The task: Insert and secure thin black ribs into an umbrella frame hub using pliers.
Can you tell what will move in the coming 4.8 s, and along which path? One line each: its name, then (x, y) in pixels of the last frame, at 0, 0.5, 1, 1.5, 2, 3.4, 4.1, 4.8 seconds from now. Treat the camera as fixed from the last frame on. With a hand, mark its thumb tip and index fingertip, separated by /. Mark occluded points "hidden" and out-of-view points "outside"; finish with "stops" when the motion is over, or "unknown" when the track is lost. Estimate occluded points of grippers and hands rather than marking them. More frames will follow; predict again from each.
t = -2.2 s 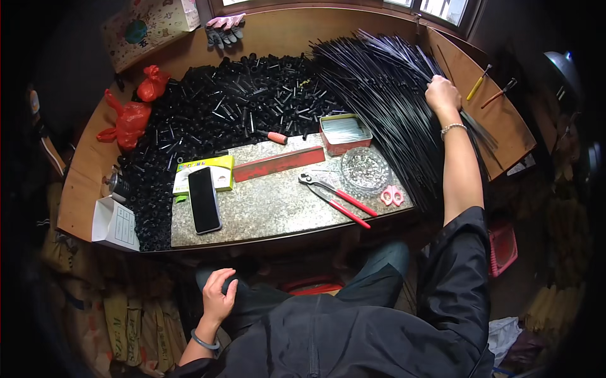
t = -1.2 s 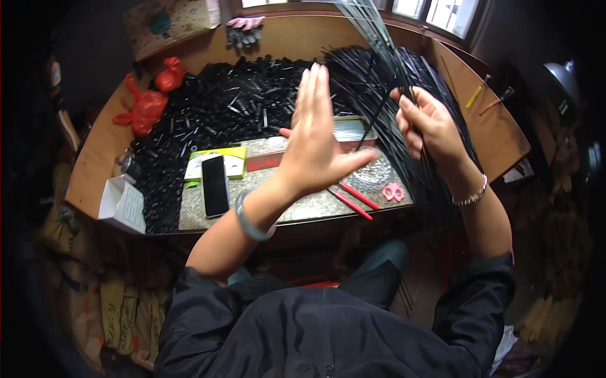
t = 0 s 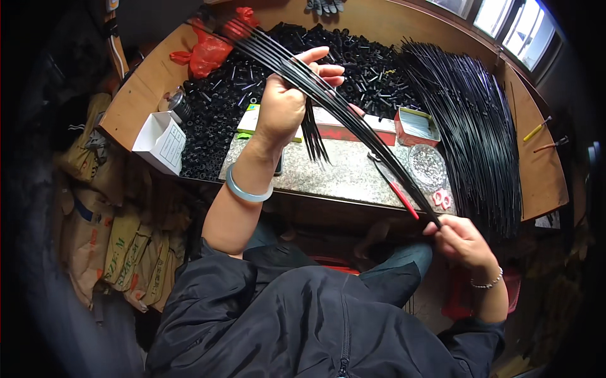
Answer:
bundle of thin black umbrella ribs: (324, 99) (350, 105) (370, 135) (429, 144) (355, 167) (345, 189) (349, 177) (349, 177)
left hand: (313, 62)/(325, 52) (372, 100)/(377, 71) (391, 139)/(393, 124) (364, 171)/(374, 168) (360, 197)/(376, 169) (334, 220)/(372, 191) (176, 348)/(363, 264) (269, 229)/(284, 239)
right hand: (439, 228)/(429, 236) (488, 190)/(477, 180) (404, 221)/(396, 182) (438, 239)/(420, 244) (359, 222)/(356, 218) (417, 116)/(420, 115) (418, 123)/(420, 123) (422, 125)/(422, 122)

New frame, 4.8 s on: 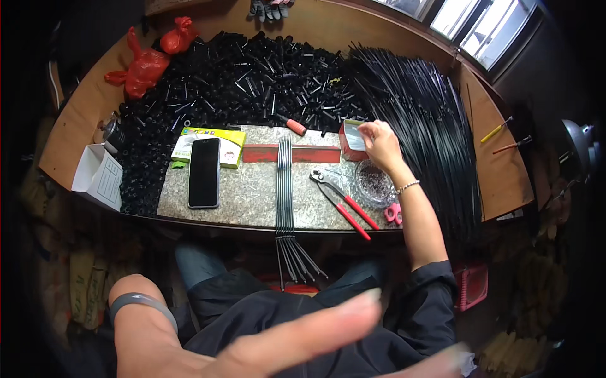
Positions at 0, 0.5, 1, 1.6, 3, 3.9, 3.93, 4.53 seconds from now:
thin silver wire: hidden (309, 137) (299, 141) (297, 144) (281, 142) stops
left hand: (190, 310)/(216, 300) (269, 258)/(280, 207) (292, 244)/(319, 232) (295, 239)/(320, 230) (292, 246)/(320, 230) (307, 241)/(324, 228) (307, 241)/(324, 228) (290, 239)/(320, 226)
right hand: (363, 134)/(363, 131) (315, 139)/(317, 136) (305, 141)/(307, 139) (303, 142)/(305, 141) (288, 132)/(285, 122) (371, 123)/(373, 124) (373, 119)/(374, 119) (305, 134)/(311, 138)

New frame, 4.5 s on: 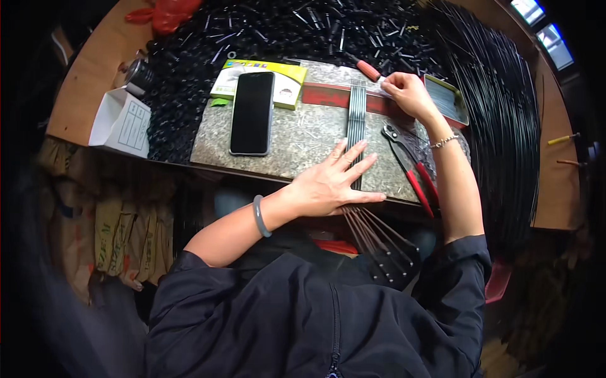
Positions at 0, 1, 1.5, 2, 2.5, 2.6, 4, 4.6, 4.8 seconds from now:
bundle of thin black umbrella ribs: (354, 170) (354, 171) (354, 171) (354, 171) (355, 170) (354, 171) (378, 171) stops
thin silver wire: (374, 88) (369, 90) (368, 92) (364, 92) (360, 87) (357, 89) hidden hidden hidden
thin silver wire: hidden hidden hidden hidden hidden hidden (429, 250) (423, 255) (410, 258)
left hand: (349, 202)/(388, 196) (350, 201)/(387, 196) (350, 207)/(387, 195) (347, 208)/(387, 196) (344, 209)/(388, 196) (345, 213)/(388, 194) (394, 254)/(406, 231) (395, 259)/(406, 235) (395, 266)/(404, 237)
right hand: (381, 84)/(386, 89) (377, 83)/(382, 89) (374, 83)/(377, 88) (370, 83)/(374, 87) (368, 71)/(363, 68) (406, 68)/(407, 66) (443, 256)/(452, 256) (437, 262)/(444, 259) (430, 266)/(436, 259)

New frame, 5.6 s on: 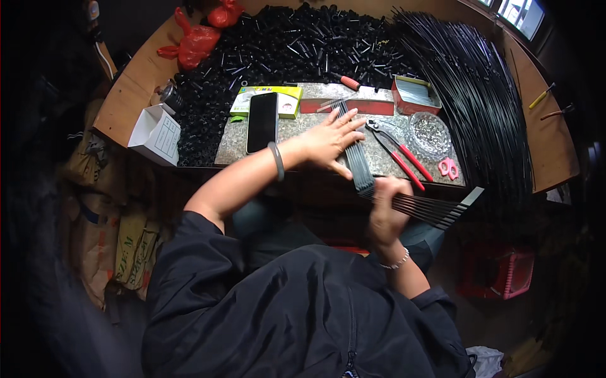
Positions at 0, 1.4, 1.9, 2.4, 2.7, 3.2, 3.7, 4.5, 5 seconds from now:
bundle of thin black umbrella ribs: (367, 189) (360, 227) (353, 260) (360, 254) (361, 258) (360, 257) (354, 268) (342, 277) (343, 277)
thin silver wire: (333, 102) (365, 181) (374, 186) (380, 184) (381, 186) (382, 187) (377, 193) (370, 199) (367, 197)
thin silver wire: (331, 107) (378, 186) (386, 192) (389, 191) (390, 193) (391, 193) (389, 199) (374, 205) (372, 203)
black plastic tubular runner hub: hidden hidden hidden hidden hidden hidden (337, 144) (341, 188) (347, 189)
black plastic flared top hub: hidden hidden hidden hidden hidden hidden (323, 145) (320, 186) (322, 187)
left hand: (349, 180)/(365, 135) (378, 291)/(425, 228) (335, 66)/(327, 62) (358, 66)/(353, 60) (354, 63)/(352, 61) (367, 61)/(366, 58) (345, 149)/(347, 158) (337, 186)/(345, 193) (347, 191)/(354, 193)
right hand: (384, 186)/(388, 197) (367, 190)/(347, 194) (377, 190)/(357, 199) (380, 187)/(362, 195) (383, 188)/(364, 197) (382, 189)/(364, 197) (378, 209)/(365, 215) (353, 224)/(345, 226) (354, 222)/(340, 217)

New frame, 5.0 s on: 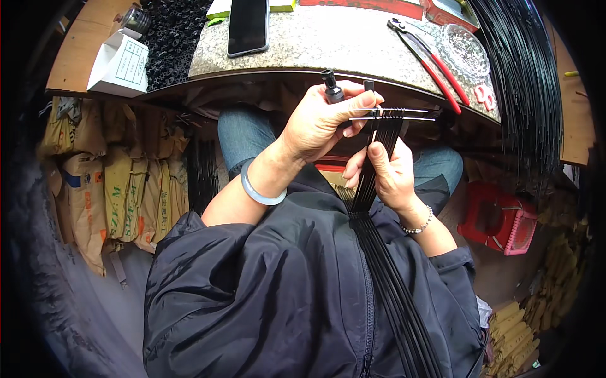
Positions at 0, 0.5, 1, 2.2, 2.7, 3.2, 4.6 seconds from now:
black plastic tubular runner hub: (369, 94) (373, 96) (376, 100) (367, 100) (366, 102) (373, 106) (371, 105)
black plastic flared top hub: (333, 90) (333, 90) (316, 107) (320, 109) (327, 104) (329, 106) (326, 100)
left hand: (371, 96)/(378, 100) (373, 99)/(383, 101) (346, 110)/(370, 94) (366, 121)/(360, 104) (364, 119)/(368, 104) (363, 126)/(367, 119) (363, 122)/(366, 122)
right hand: (378, 141)/(356, 132) (377, 141)/(356, 135) (373, 140)/(356, 128) (369, 144)/(356, 137) (376, 142)/(350, 135) (384, 137)/(348, 157) (388, 136)/(343, 164)

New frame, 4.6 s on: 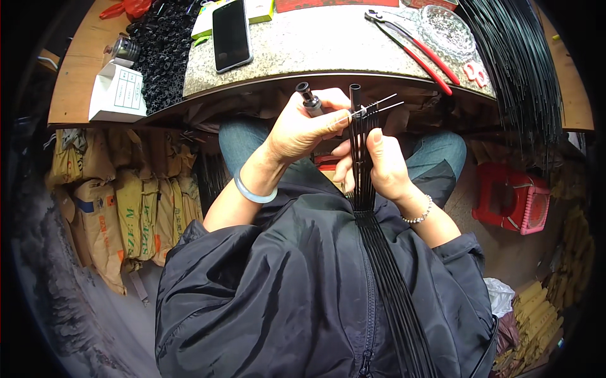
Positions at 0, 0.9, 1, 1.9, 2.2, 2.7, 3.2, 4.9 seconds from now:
bundle of thin black umbrella ribs: (365, 214) (363, 213) (363, 215) (363, 213) (364, 212) (365, 211) hidden (365, 87)
thin silver wire: (375, 104) (362, 105) (361, 106) (365, 102) (371, 100) (370, 109) hidden (402, 47)
thin silver wire: (382, 110) (375, 107) (374, 107) (379, 104) (383, 104) (385, 107) hidden (406, 60)
black plastic flared top hub: (311, 101) (314, 54) (334, 49) (351, 65) (357, 67) (359, 75) (362, 75) (369, 23)
left hand: (350, 117)/(353, 117) (316, 48)/(339, 40) (337, 43)/(367, 44) (355, 68)/(366, 61) (362, 85)/(375, 90) (362, 95)/(376, 98) (342, 131)/(377, 81) (293, 57)/(341, 34)
right hand: (377, 127)/(339, 161) (376, 123)/(350, 163) (373, 124)/(349, 165) (375, 123)/(350, 158) (377, 122)/(352, 157) (382, 126)/(355, 163) unknown

